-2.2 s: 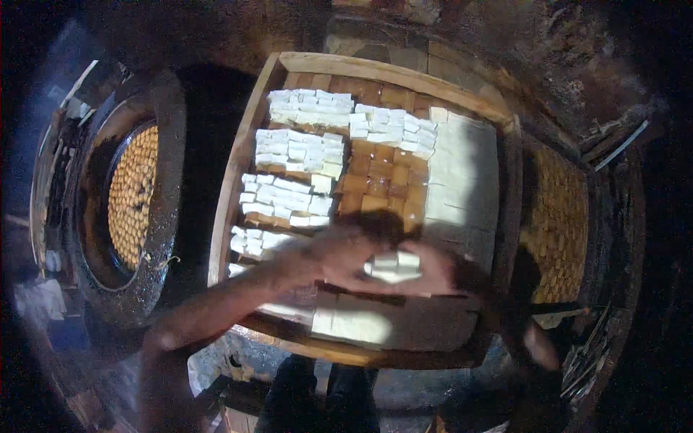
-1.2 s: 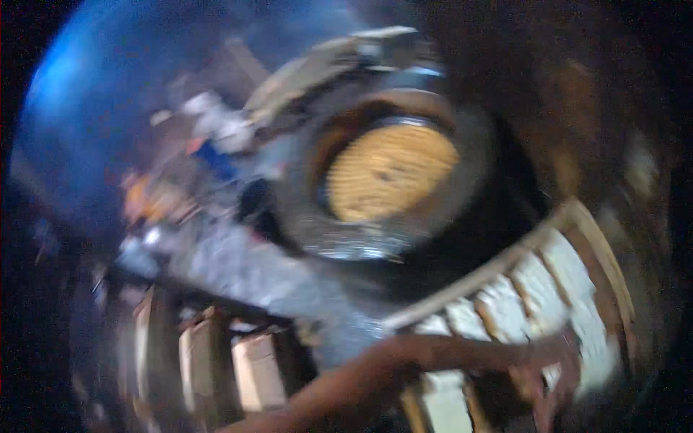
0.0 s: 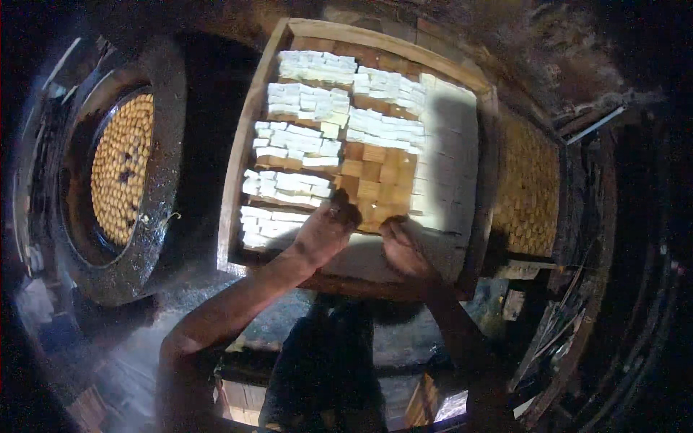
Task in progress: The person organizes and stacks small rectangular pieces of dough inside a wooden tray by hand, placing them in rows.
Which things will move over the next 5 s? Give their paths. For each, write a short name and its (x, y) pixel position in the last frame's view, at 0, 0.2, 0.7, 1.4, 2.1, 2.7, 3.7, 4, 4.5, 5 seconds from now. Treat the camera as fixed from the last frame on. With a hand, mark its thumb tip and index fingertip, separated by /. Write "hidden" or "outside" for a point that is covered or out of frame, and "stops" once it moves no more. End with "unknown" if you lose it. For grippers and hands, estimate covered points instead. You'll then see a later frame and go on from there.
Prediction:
left hand: (342, 228)/(348, 215) (343, 234)/(352, 225) (343, 240)/(365, 217) (361, 247)/(368, 227) (358, 249)/(369, 230) (337, 249)/(357, 234) (338, 249)/(356, 235) (349, 247)/(364, 232) (346, 253)/(362, 237) (360, 249)/(366, 237)
right hand: (381, 235)/(381, 228) (380, 241)/(382, 236) (368, 250)/(365, 227) (379, 247)/(374, 234) (380, 256)/(373, 241) (373, 253)/(368, 252) (374, 256)/(368, 251) (370, 251)/(361, 246) (366, 258)/(357, 249) (373, 273)/(364, 251)

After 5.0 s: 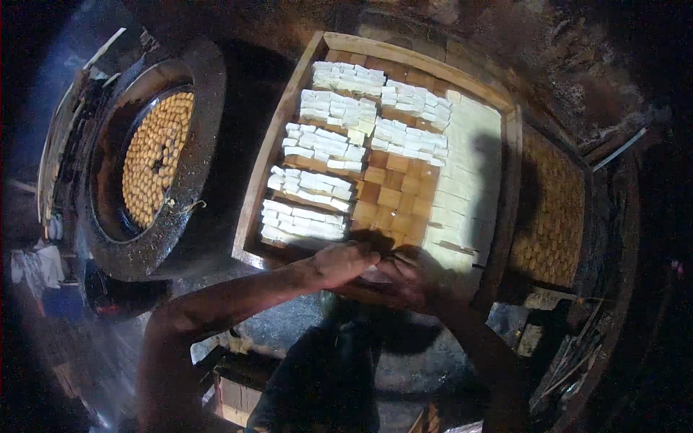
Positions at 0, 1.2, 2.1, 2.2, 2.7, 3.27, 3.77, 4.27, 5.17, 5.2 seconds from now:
bunch of white dough pieces: (377, 273) (385, 243) (385, 243) (385, 243) (381, 250) (386, 250) (388, 248) (388, 248) (394, 253) (391, 253)
left hand: (376, 257)/(384, 248) (363, 278)/(373, 262) (361, 281)/(377, 273) (368, 277)/(375, 270) (371, 267)/(383, 255) (367, 242)/(384, 227) (400, 259)/(409, 230) (381, 254)/(395, 236) stops
right hand: (388, 286)/(381, 262) (395, 272)/(390, 271) (386, 282)/(382, 269) (383, 281)/(378, 269) (388, 267)/(387, 261) (410, 259)/(402, 236) (416, 262)/(416, 249) (418, 275)/(419, 258) (419, 252)/(414, 232) (419, 253)/(414, 233)

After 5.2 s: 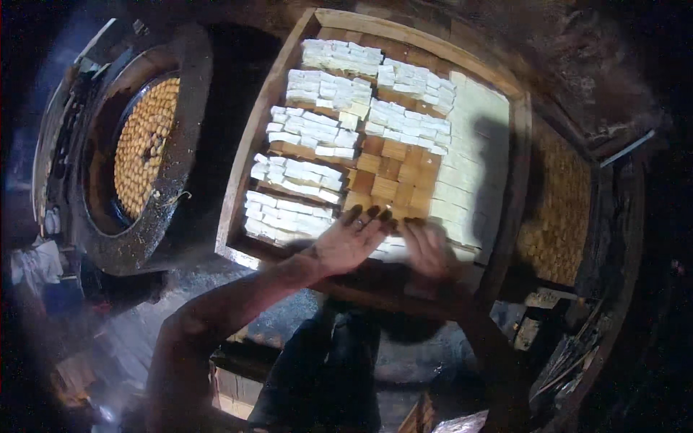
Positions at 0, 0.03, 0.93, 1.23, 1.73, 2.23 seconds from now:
bunch of white dough pieces: (383, 248) (381, 249) (365, 245) (359, 245) (355, 247) (362, 257)
left hand: (370, 243)/(386, 226) (372, 244)/(388, 227) (334, 252)/(351, 222) (335, 254)/(350, 219) (333, 242)/(356, 222) (344, 252)/(361, 231)
right hand: (411, 248)/(406, 226) (411, 249)/(405, 227) (378, 253)/(371, 230) (374, 247)/(369, 219) (365, 258)/(366, 226) (381, 265)/(369, 239)

